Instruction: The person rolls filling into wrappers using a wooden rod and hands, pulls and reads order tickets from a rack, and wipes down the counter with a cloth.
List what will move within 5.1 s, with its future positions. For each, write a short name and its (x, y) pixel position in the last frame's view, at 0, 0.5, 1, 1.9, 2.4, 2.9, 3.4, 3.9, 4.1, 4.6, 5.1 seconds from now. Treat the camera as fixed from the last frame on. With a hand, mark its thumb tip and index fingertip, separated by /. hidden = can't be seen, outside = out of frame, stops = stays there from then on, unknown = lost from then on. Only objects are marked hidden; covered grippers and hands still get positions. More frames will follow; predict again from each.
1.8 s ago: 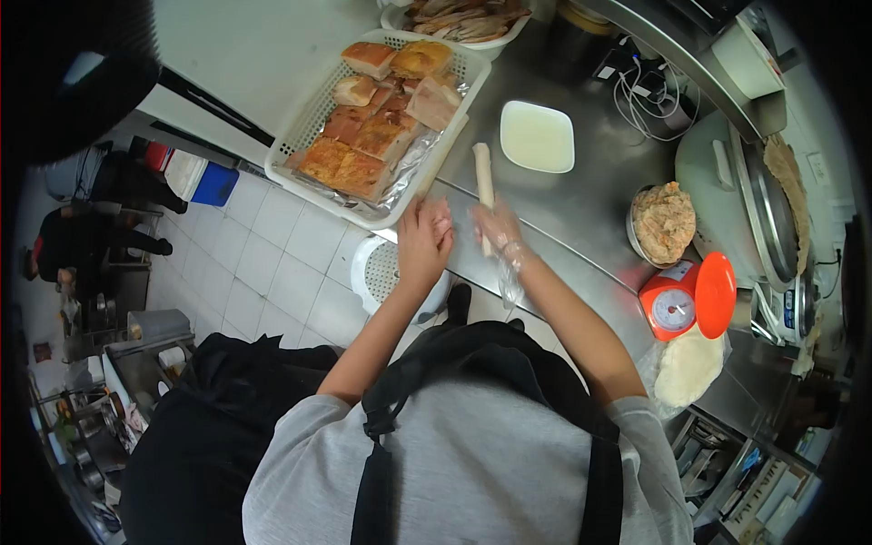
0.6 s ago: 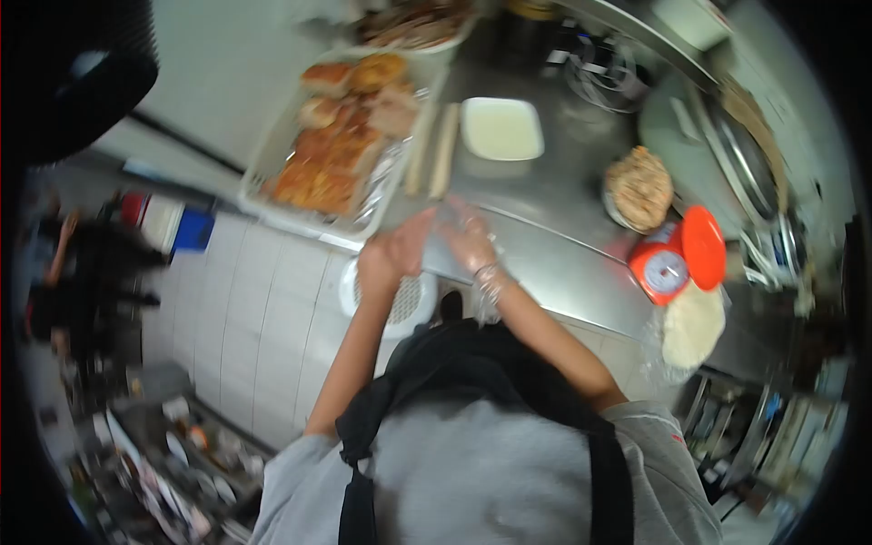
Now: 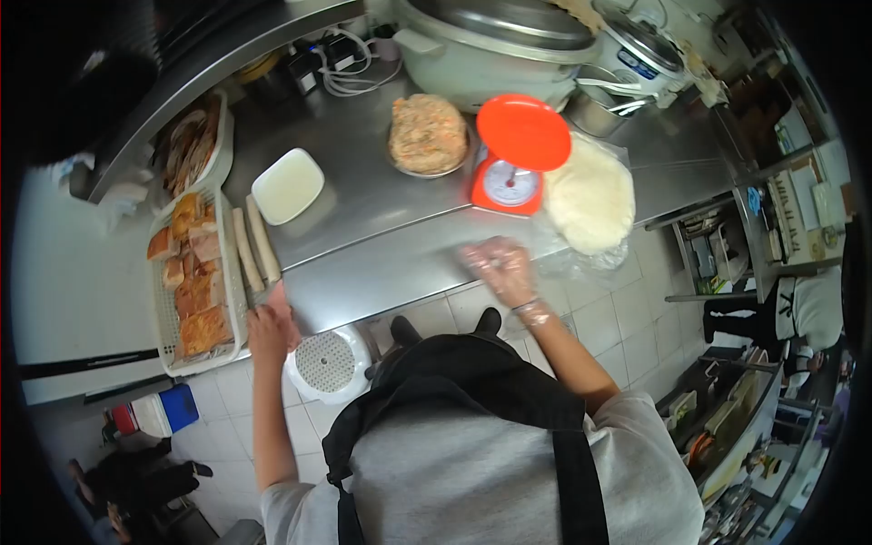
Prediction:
white printed order ticket: hidden hidden hidden hidden (752, 36) (752, 36) (754, 39) (769, 61) (780, 95) (792, 136) (794, 163)
left hand: (278, 323)/(266, 312) (544, 189)/(526, 196) (580, 277)/(577, 275) (709, 254)/(706, 255) (738, 154)/(736, 155) (776, 121)/(774, 117) (766, 56)/(761, 46) (777, 70)/(780, 66) (786, 100)/(788, 91) (795, 138)/(798, 130) (795, 159)/(802, 162)
right hand: (471, 258)/(468, 252) (569, 217)/(576, 202) (622, 201)/(614, 195) (725, 260)/(719, 258) (769, 213)/(767, 212) (787, 199)/(785, 198) (789, 195)/(787, 195) (783, 190)/(781, 189) (785, 185)/(783, 185) (799, 175)/(795, 171) (803, 170)/(797, 162)

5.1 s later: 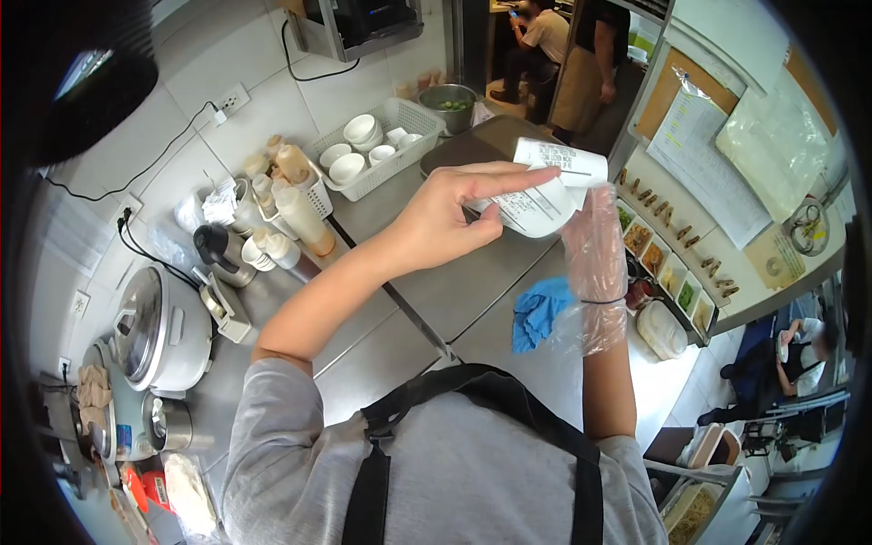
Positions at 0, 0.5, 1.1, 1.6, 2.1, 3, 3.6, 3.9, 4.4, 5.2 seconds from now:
white printed order ticket: (542, 193) (530, 237) (463, 275) (293, 315) (245, 338) hidden (54, 154) (52, 161) (52, 161) hidden
left hand: (487, 214)/(550, 177) (465, 264)/(528, 233) (417, 340)/(457, 351) (263, 332)/(261, 294) (228, 349)/(199, 314) unknown
right hand: (603, 181)/(566, 168) (617, 239)/(595, 225) (494, 262)/(480, 260) (315, 328)/(317, 332) (268, 349)/(271, 351) (273, 315)/(273, 317) (293, 311)/(295, 315) (297, 320)/(298, 322) (264, 352)/(267, 356) outside

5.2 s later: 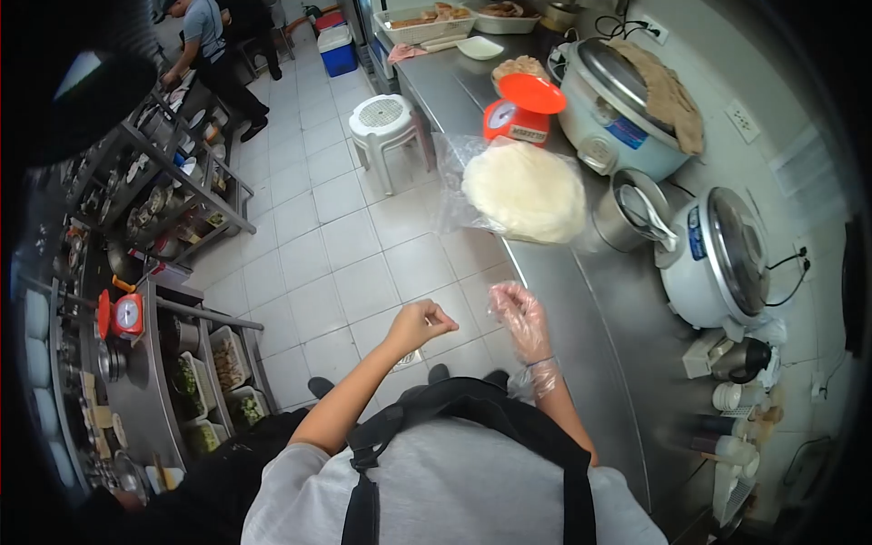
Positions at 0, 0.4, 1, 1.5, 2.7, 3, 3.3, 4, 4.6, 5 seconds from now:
thin round spring roll wrapper: hidden hidden hidden (524, 178) (523, 182) (505, 154) (473, 99) (459, 88) stops
left hand: (454, 327)/(445, 328) (461, 231)/(462, 227) (484, 178)/(502, 172) (511, 164)/(525, 160) (509, 149)/(538, 144) (509, 115)/(517, 109) (470, 56)/(471, 57) (424, 75)/(437, 70) (437, 93)/(446, 92) (442, 246)/(448, 253)
right hand: (494, 298)/(491, 293) (534, 176)/(535, 176) (552, 169)/(554, 173) (497, 180)/(500, 190) (507, 181)/(529, 189) (514, 129)/(533, 127) (484, 97)/(497, 93) (455, 104)/(471, 107) (425, 148)/(415, 165) (394, 357)/(383, 349)

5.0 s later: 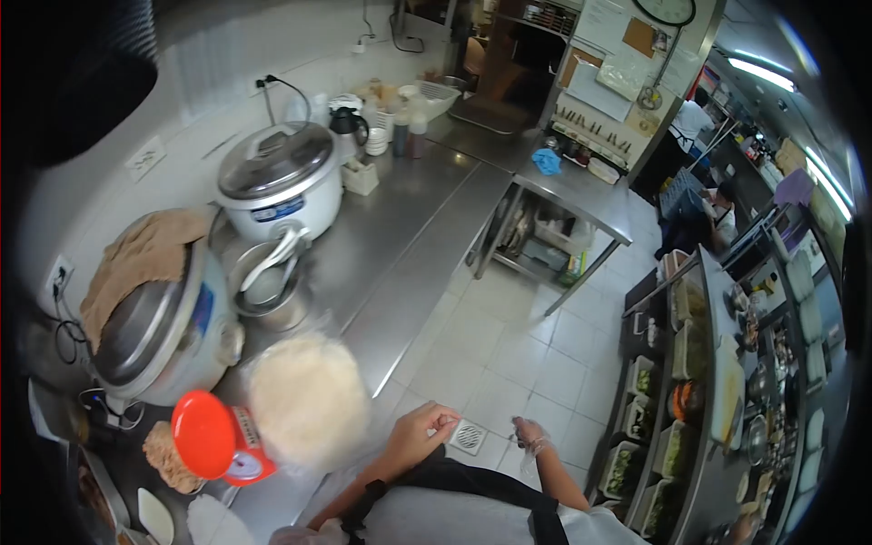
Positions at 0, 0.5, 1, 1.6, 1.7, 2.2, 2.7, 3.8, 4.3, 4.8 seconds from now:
blue cloth: (546, 161) (546, 161) (546, 161) (547, 155) (547, 157) (546, 152) (541, 150) stops
left hand: (455, 427)/(457, 418) (498, 283)/(499, 277) (551, 195)/(549, 191) (554, 167)/(549, 164) (552, 170)/(547, 170) (552, 165)/(548, 161) (550, 157)/(546, 162) (548, 155)/(544, 157) (544, 147)/(543, 153) (548, 154)/(544, 153)
right hand: (512, 418)/(511, 431) (542, 385)/(545, 390) (580, 319)/(581, 326) (592, 274)/(595, 277) (596, 259)/(598, 263) (619, 219)/(622, 227) (631, 204)/(635, 215) (629, 212)/(635, 221) (626, 200)/(625, 206) (624, 201)/(628, 206)

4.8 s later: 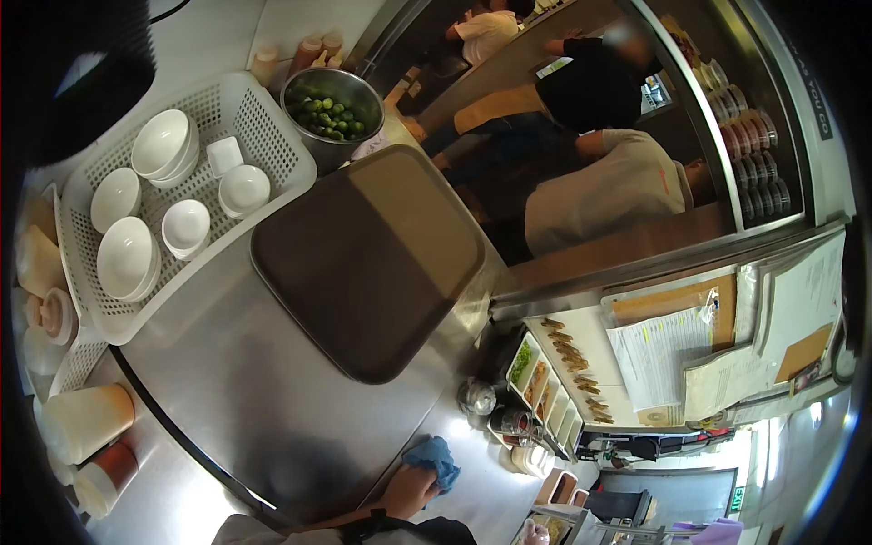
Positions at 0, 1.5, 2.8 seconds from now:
blue cloth: (432, 462) (425, 454) (423, 447)

